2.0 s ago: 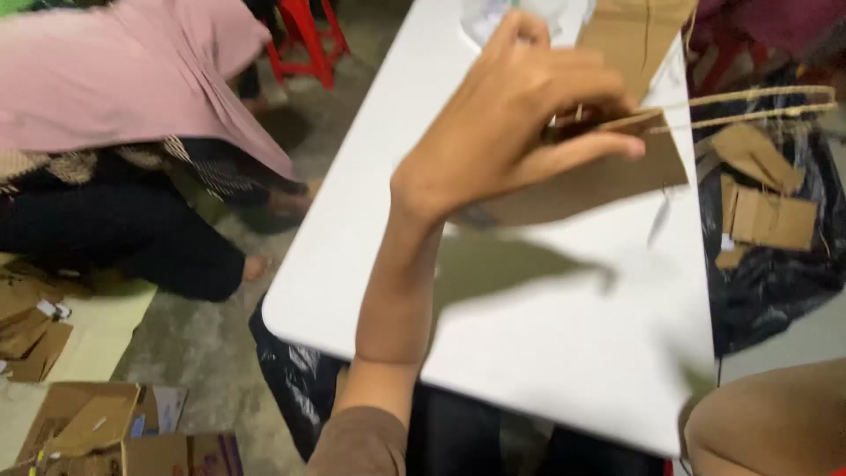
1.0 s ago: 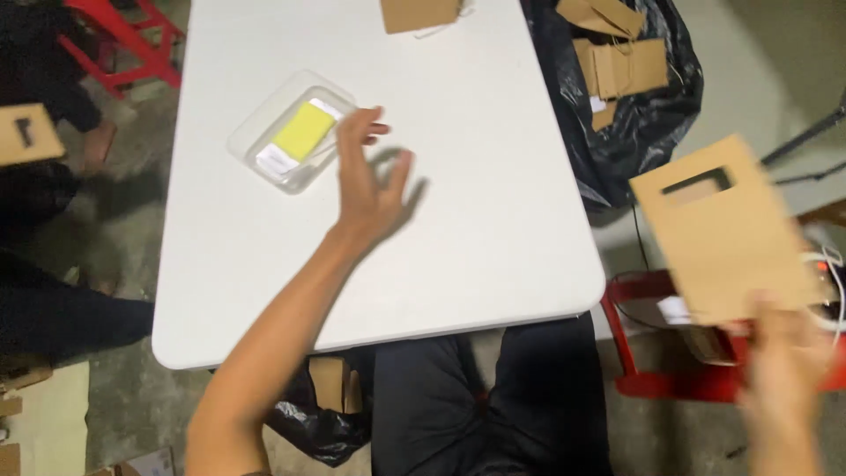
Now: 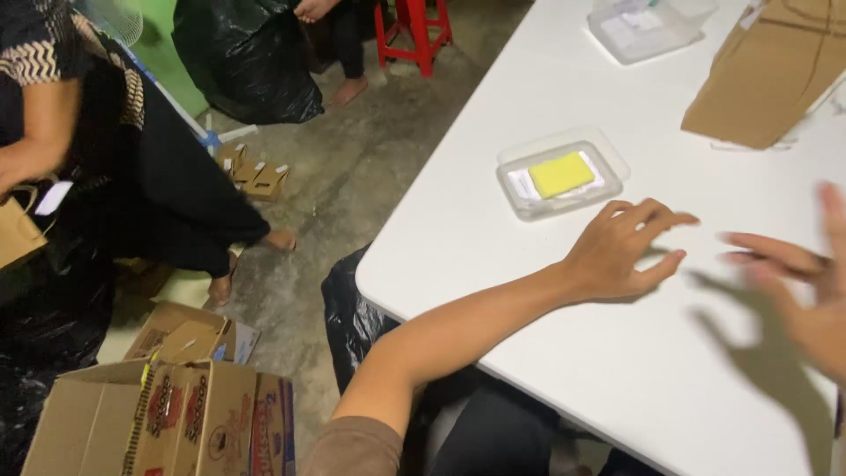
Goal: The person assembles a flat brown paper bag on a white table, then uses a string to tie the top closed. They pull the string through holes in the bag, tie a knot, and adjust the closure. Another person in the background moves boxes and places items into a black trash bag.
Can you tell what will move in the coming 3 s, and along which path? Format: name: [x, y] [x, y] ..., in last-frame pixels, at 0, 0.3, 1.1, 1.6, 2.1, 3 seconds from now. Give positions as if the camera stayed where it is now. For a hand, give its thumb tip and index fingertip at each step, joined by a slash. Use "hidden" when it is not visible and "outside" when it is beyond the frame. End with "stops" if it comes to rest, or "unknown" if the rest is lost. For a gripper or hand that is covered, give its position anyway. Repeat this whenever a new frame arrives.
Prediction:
brown paper bag with string: [760, 77] [760, 77] [760, 77] [752, 74] [724, 133] [758, 146]
left hand: [678, 250]/[692, 219] [639, 208]/[658, 180] [647, 242]/[647, 238] [644, 241]/[644, 238] [657, 231]/[671, 195] [789, 121]/[764, 48]
right hand: [721, 268]/[805, 165] [633, 150]/[728, 46] [766, 100]/outside [793, 67]/[843, 7] [791, 94]/[816, 87] [794, 58]/[749, 64]

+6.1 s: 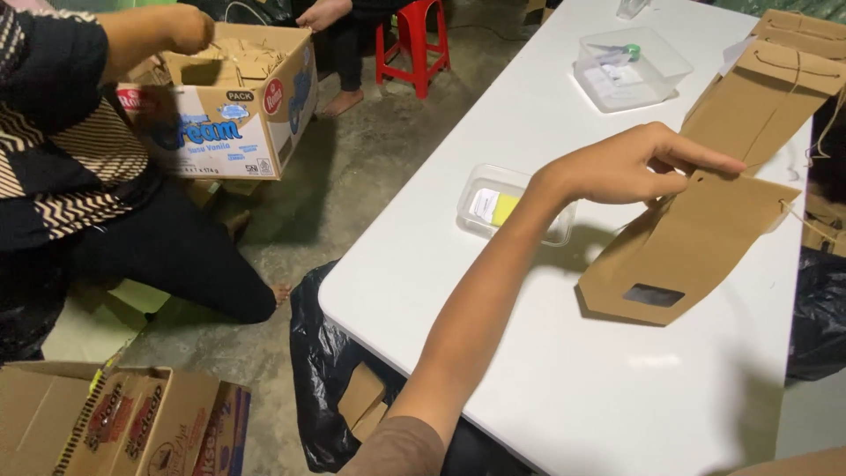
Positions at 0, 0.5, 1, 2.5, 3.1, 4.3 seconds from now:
brown paper bag with string: [681, 251] [667, 253] [683, 247] [687, 256] [684, 256] [756, 244]
left hand: [681, 180]/[745, 173] [666, 172]/[718, 171] [696, 176]/[746, 165] [713, 186]/[770, 175] [719, 191]/[765, 195] [735, 167]/[737, 175]

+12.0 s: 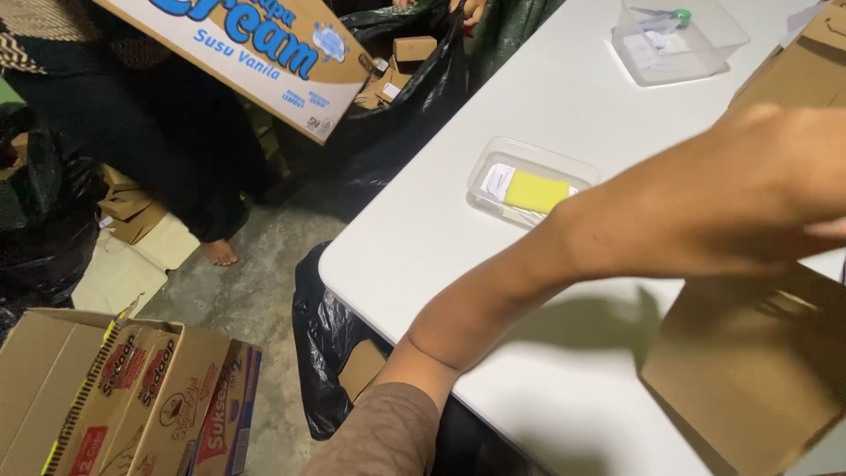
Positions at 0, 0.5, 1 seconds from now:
brown paper bag with string: [753, 364] [804, 349] [749, 346]

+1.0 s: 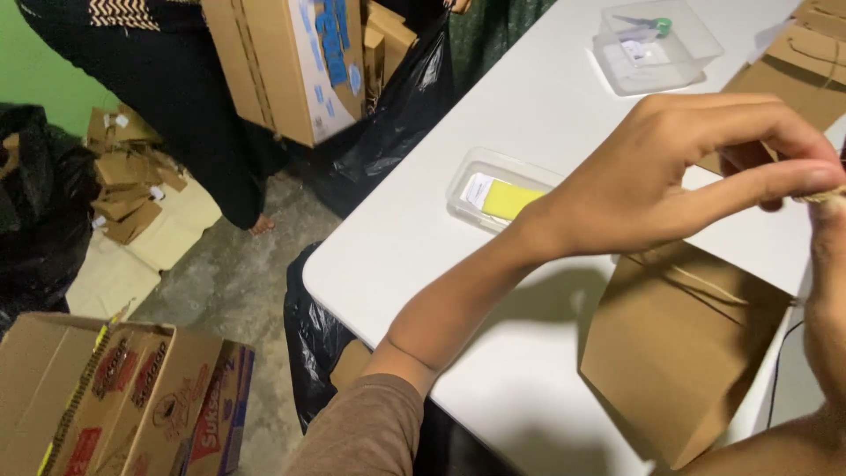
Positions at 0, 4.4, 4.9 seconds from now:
brown paper bag with string: [681, 350] [663, 346] [604, 235]
left hand: [821, 183]/[826, 189] [686, 402]/[801, 347] [686, 180]/[667, 151]

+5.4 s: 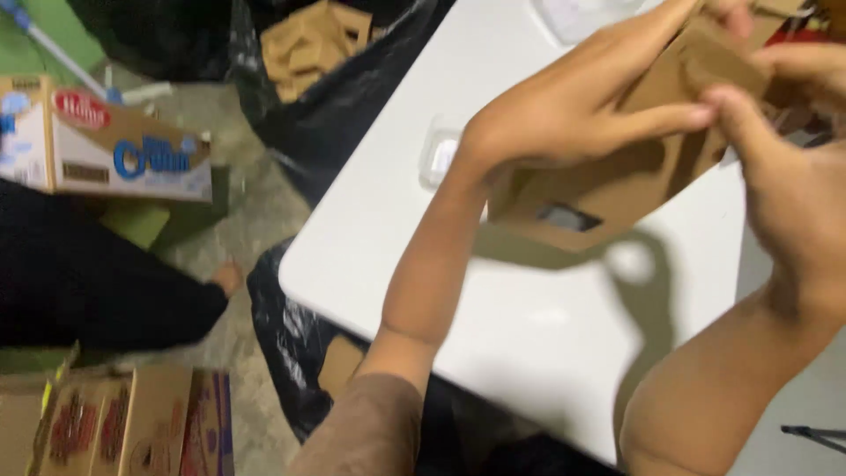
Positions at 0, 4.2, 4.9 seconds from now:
left hand: [724, 106]/[741, 56] [571, 233]/[576, 230] [660, 320]/[651, 239]

